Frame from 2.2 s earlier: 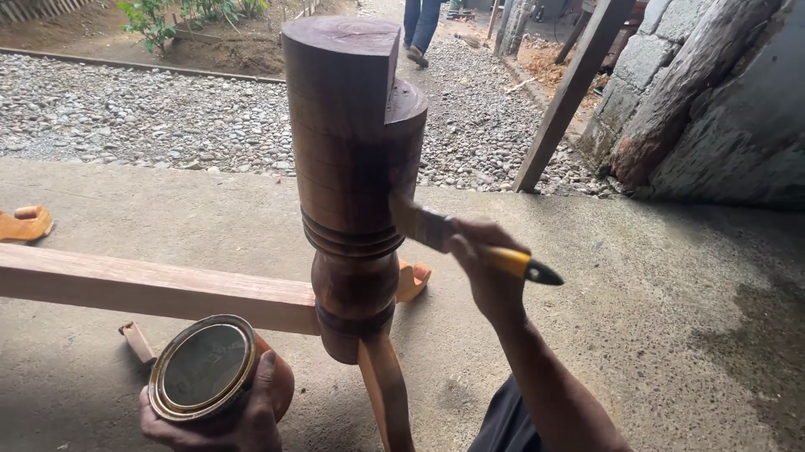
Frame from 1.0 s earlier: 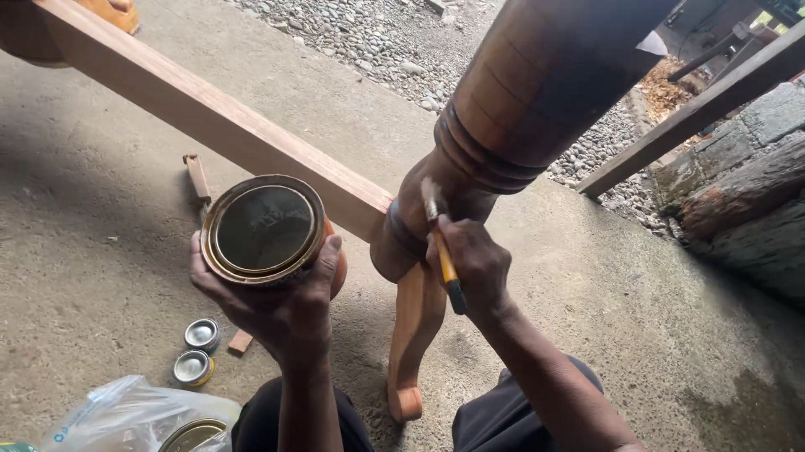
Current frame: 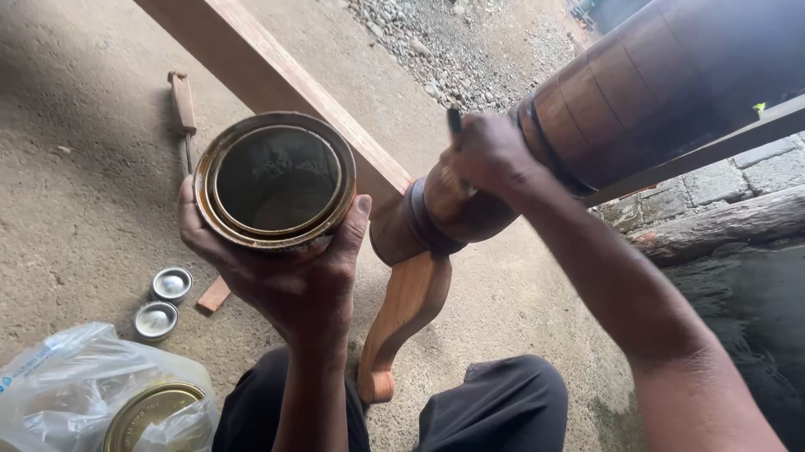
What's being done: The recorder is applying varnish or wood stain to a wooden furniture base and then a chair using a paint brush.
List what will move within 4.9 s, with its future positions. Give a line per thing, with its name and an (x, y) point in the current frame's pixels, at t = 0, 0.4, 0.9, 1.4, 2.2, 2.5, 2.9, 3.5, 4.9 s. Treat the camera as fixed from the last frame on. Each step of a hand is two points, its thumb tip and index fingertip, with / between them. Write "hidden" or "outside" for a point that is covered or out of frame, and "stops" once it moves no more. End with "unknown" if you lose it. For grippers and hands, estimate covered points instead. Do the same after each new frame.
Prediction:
orange varnish can: (277, 186) (275, 187) (281, 182) (278, 185) (302, 184) (305, 191) (342, 199) (379, 207) (271, 175)
yellow-handled paint brush: (458, 151) (433, 166) (452, 135) (394, 185) (441, 184) (458, 198) (522, 251) (497, 238) (591, 213)
left hand: (359, 204)/(202, 194) (357, 209)/(197, 192) (358, 207)/(202, 190) (359, 209)/(203, 191) (376, 207)/(234, 186) (367, 212)/(241, 192) (386, 215)/(279, 187) (413, 221)/(321, 186) (351, 201)/(197, 187)
right hand: (447, 158)/(465, 150) (423, 167)/(436, 163) (440, 134)/(455, 126) (404, 169)/(414, 170) (452, 174)/(457, 173) (464, 184)/(465, 172) (522, 258)/(523, 233) (498, 225)/(505, 207) (558, 210)/(561, 199)

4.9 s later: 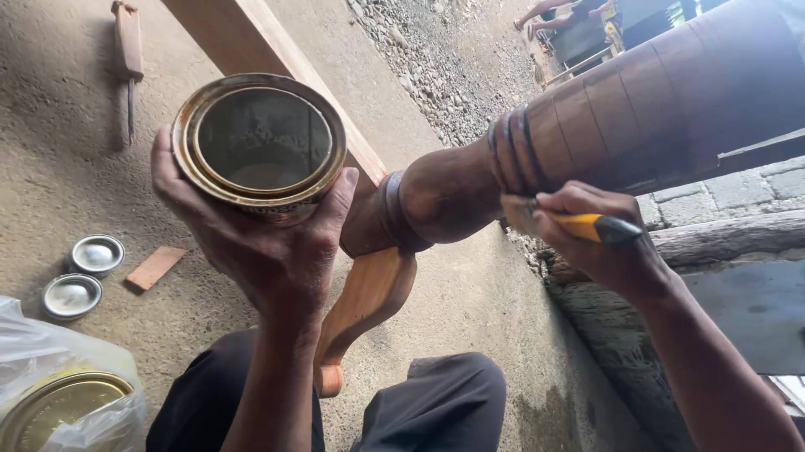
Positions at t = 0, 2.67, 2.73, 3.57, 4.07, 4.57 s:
orange varnish can: (260, 148) (289, 159) (284, 150) (385, 202) (463, 256) (436, 269)
yellow-handled paint brush: (569, 223) (586, 275) (579, 278) (581, 275) (524, 281) (455, 272)
left hand: (341, 186)/(176, 150) (317, 140)/(292, 106) (314, 135)/(290, 100) (396, 239)/(374, 133) (451, 283)/(485, 216) (447, 291)/(471, 241)
right hand: (538, 218)/(542, 208) (596, 255)/(597, 258) (589, 257)/(592, 258) (587, 263)/(581, 250) (519, 278)/(505, 265) (437, 264)/(436, 265)

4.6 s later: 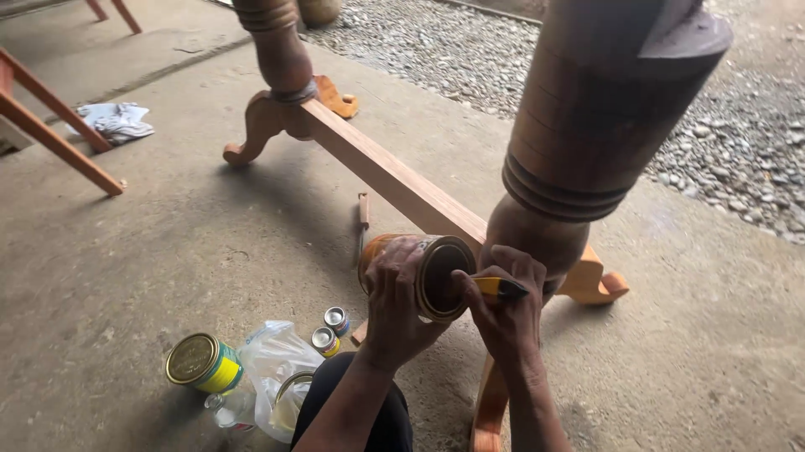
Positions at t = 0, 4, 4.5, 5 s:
orange varnish can: (418, 274) hidden (406, 247) (407, 254)
yellow-handled paint brush: (484, 285) (721, 205) (679, 166) (606, 203)
right hand: (455, 278)/(470, 282) (702, 185)/(719, 181) (658, 166)/(669, 160) (579, 193)/(589, 181)

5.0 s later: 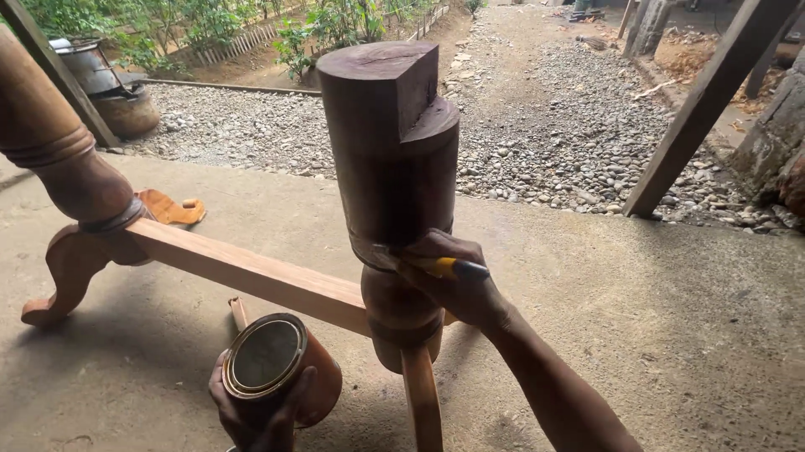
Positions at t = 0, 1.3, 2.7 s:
orange varnish can: (282, 370) (233, 376) (232, 377)
yellow-handled paint brush: (430, 264) (360, 303) (361, 304)
left hand: (306, 371)/(221, 355) (277, 380)/(198, 377) (281, 378)/(189, 389)
right hand: (408, 262)/(411, 250) (364, 303)/(344, 287) (351, 308)/(351, 298)

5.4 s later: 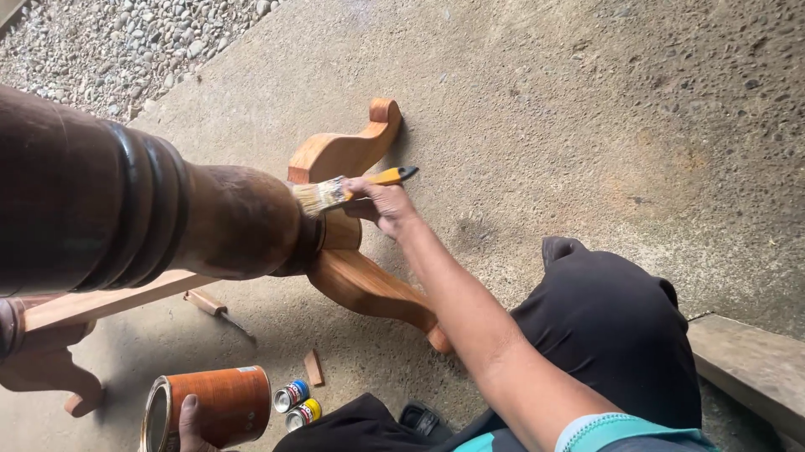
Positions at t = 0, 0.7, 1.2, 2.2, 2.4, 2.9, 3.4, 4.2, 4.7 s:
orange varnish can: (206, 409) (194, 405) (210, 418) (209, 402) (213, 391) (216, 401) (211, 402) (186, 415) (216, 404)
yellow-handled paint brush: (355, 187) (368, 182) (335, 177) (336, 219) (323, 249) (334, 230) (303, 284) (347, 200) (247, 371)
left hand: (195, 396)/(171, 393) (193, 395)/(133, 425) (211, 402)/(157, 434) (207, 393)/(152, 421) (209, 382)/(157, 406) (217, 387)/(164, 415) (213, 387)/(157, 414) (245, 394)/(119, 442) (266, 387)/(150, 420)
right hand: (352, 179)/(352, 173) (366, 179)/(365, 176) (315, 183)/(313, 177) (319, 231)/(329, 225) (306, 267)/(313, 259) (323, 226)/(329, 220) (288, 305)/(289, 290) (333, 200)/(339, 197) (215, 384)/(219, 355)

